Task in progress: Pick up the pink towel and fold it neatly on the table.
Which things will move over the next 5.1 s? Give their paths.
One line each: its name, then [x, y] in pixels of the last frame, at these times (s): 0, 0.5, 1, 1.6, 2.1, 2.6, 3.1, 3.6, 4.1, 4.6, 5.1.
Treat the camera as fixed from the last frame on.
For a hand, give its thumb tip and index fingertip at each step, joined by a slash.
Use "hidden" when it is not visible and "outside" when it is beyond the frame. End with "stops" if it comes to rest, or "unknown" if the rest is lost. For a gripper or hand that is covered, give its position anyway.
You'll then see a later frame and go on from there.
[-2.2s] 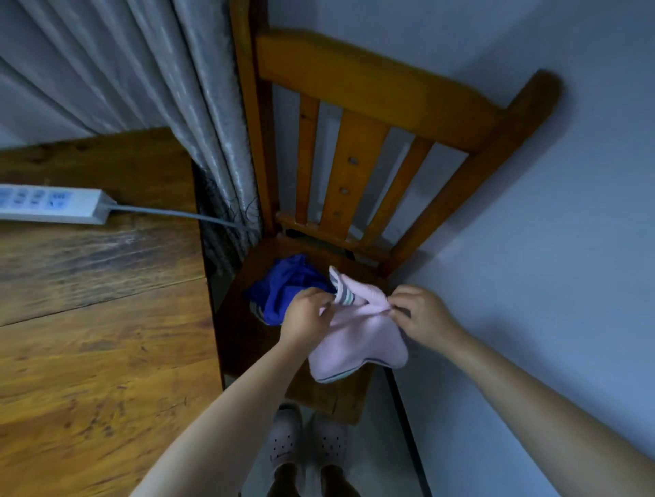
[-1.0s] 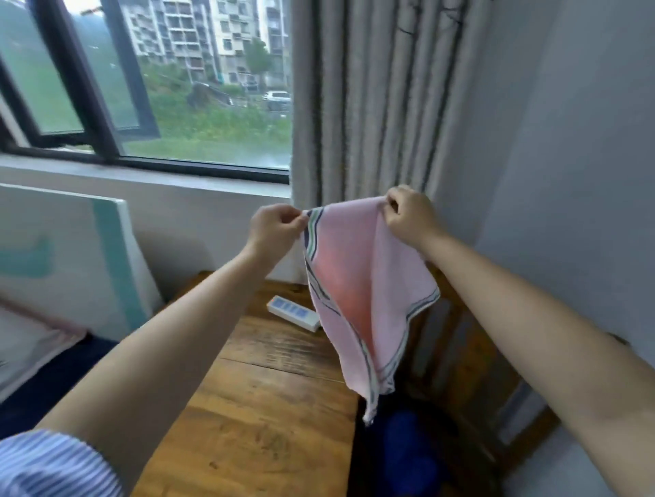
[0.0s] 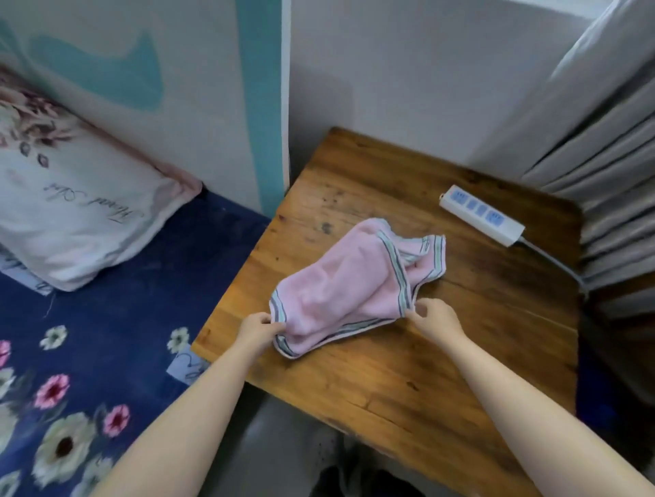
pink towel with striped edges: [350, 285] [345, 288] [385, 303] [497, 110] [398, 305] [359, 367] [360, 371] [370, 355] [375, 349] [372, 358] [369, 356]
left hand: [282, 328]/[277, 331] [259, 325]/[258, 320] [299, 313]/[297, 325] [347, 14]/[351, 30] [304, 274]/[303, 286] [242, 387]/[245, 379] [286, 331]/[288, 330] [326, 269]/[321, 276] [347, 332]/[340, 306] [354, 286]/[364, 280] [327, 252]/[322, 258]
right hand: [405, 311]/[413, 324] [415, 279]/[409, 282] [487, 314]/[481, 319] outside [518, 351]/[512, 359] outside [448, 419]/[441, 426] [450, 299]/[461, 294] [455, 297]/[451, 305] [457, 323]/[458, 322] [473, 323]/[470, 329]

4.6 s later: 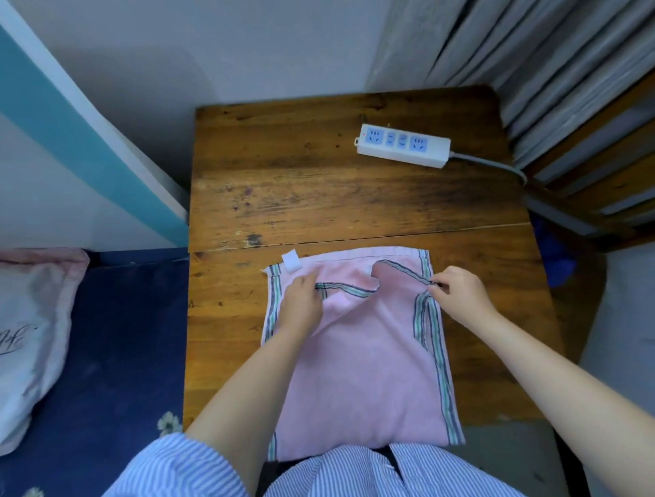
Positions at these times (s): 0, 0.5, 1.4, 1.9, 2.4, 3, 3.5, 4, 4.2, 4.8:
pink towel with striped edges: [363, 354] [361, 358] [359, 342] [360, 349] [356, 346] [358, 344] [356, 349] [353, 356] [343, 238] [360, 153]
left hand: [311, 288]/[318, 272] [264, 269]/[263, 276] [290, 259]/[296, 264] [296, 277]/[297, 278] [279, 262]/[278, 266] [272, 271]/[270, 270] [268, 268]/[270, 266] [232, 246]/[233, 246] [178, 148]/[186, 147] [86, 23]/[105, 17]
right hand: [427, 280]/[427, 274] [442, 272]/[443, 280] [431, 250]/[428, 250] [429, 254]/[427, 260] [429, 248]/[427, 243] [425, 258]/[422, 249] [430, 256]/[424, 253] [453, 251]/[470, 253] [492, 142]/[505, 149] outside

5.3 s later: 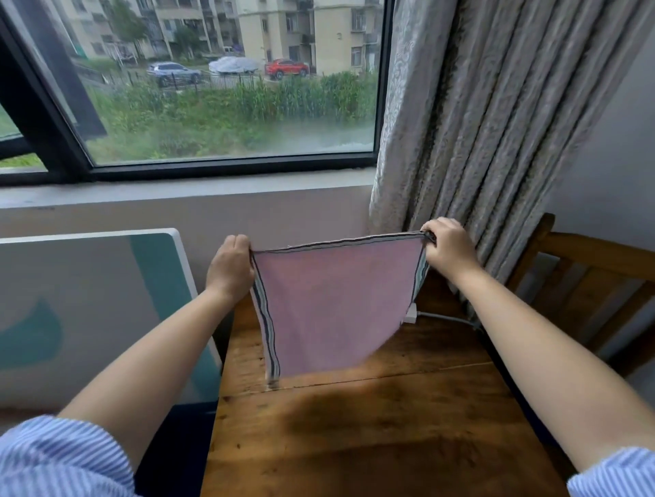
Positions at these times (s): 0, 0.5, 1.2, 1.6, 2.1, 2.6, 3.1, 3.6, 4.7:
pink towel with striped edges: [336, 302] [336, 339] [320, 302] [330, 408] [329, 445] [331, 448] [333, 432] [334, 422] [335, 377]
left hand: [241, 258]/[245, 254] [236, 291]/[242, 294] [229, 330]/[235, 327] [239, 470]/[250, 468] outside [246, 464]/[253, 464] [265, 364]/[257, 364] [264, 357]/[261, 357] [252, 381]/[250, 388]
right hand: [436, 240]/[426, 237] [409, 283]/[405, 285] [412, 315]/[401, 312] [426, 481]/[413, 474] outside [401, 440]/[399, 442] [391, 362]/[387, 355] [395, 359]/[390, 350] [415, 364]/[412, 368]

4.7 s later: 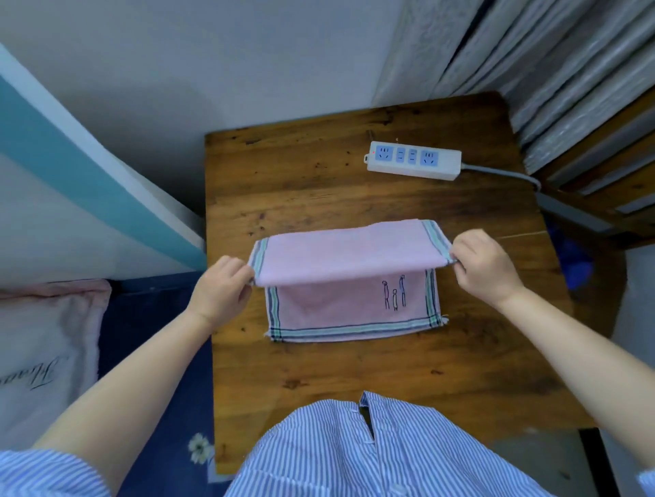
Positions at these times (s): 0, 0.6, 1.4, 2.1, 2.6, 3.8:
pink towel with striped edges: [353, 275] [353, 291] [351, 295] [353, 293] [360, 297] [371, 280]
left hand: [244, 283]/[243, 287] [257, 334]/[262, 329] [273, 321]/[278, 313] [303, 279]/[279, 255] [362, 266]/[362, 244] [325, 240]/[340, 247]
right hand: [464, 256]/[458, 260] [462, 334]/[454, 329] [429, 315]/[428, 323] [393, 264]/[405, 240] [420, 326]/[447, 308] [408, 309]/[406, 307]

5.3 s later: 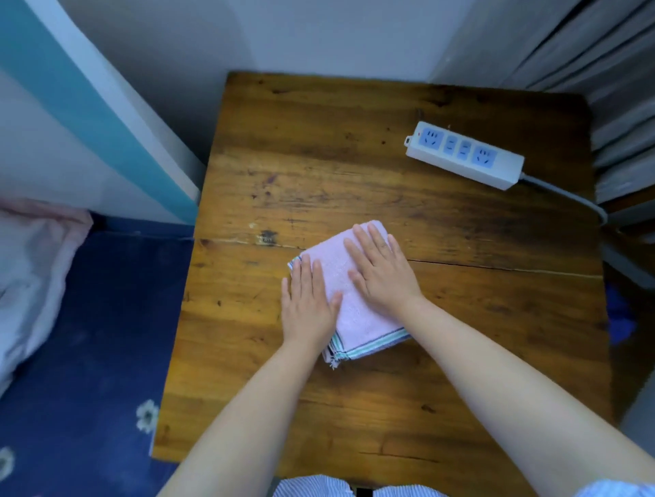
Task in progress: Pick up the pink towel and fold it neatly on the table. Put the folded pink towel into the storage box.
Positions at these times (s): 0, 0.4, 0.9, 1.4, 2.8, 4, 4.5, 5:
pink towel with striped edges: [348, 292] [352, 290] [346, 278] [345, 295] outside outside outside outside
left hand: [339, 304]/[317, 291] [331, 291]/[315, 254] [368, 373]/[357, 325] [354, 387]/[345, 356] unknown
right hand: [350, 266]/[352, 252] [367, 275]/[356, 249] [421, 339]/[394, 313] [392, 327]/[386, 322] unknown

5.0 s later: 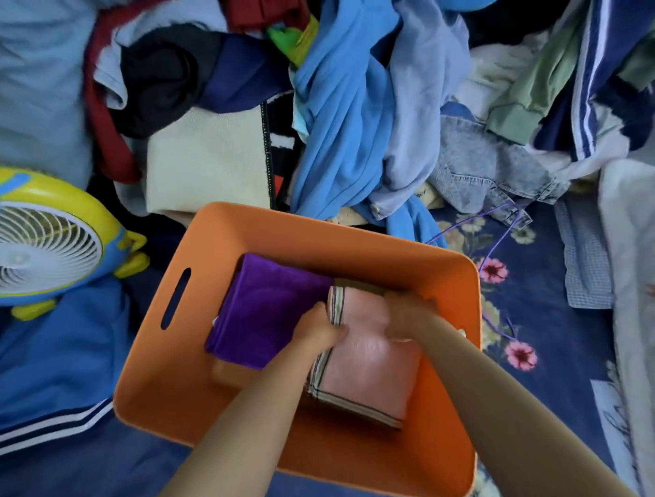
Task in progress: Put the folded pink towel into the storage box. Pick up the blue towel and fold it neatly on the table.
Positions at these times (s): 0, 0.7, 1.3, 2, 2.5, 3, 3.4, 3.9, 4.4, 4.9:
pink towel with striped edges: [366, 356] [369, 334] [376, 346] [387, 402] [387, 402] hidden hidden hidden hidden hidden
left hand: [345, 327]/[328, 315] [342, 314]/[357, 304] [361, 283]/[348, 271] unknown
right hand: [387, 330]/[387, 305] [392, 319]/[396, 287] [405, 318]/[409, 286] unknown

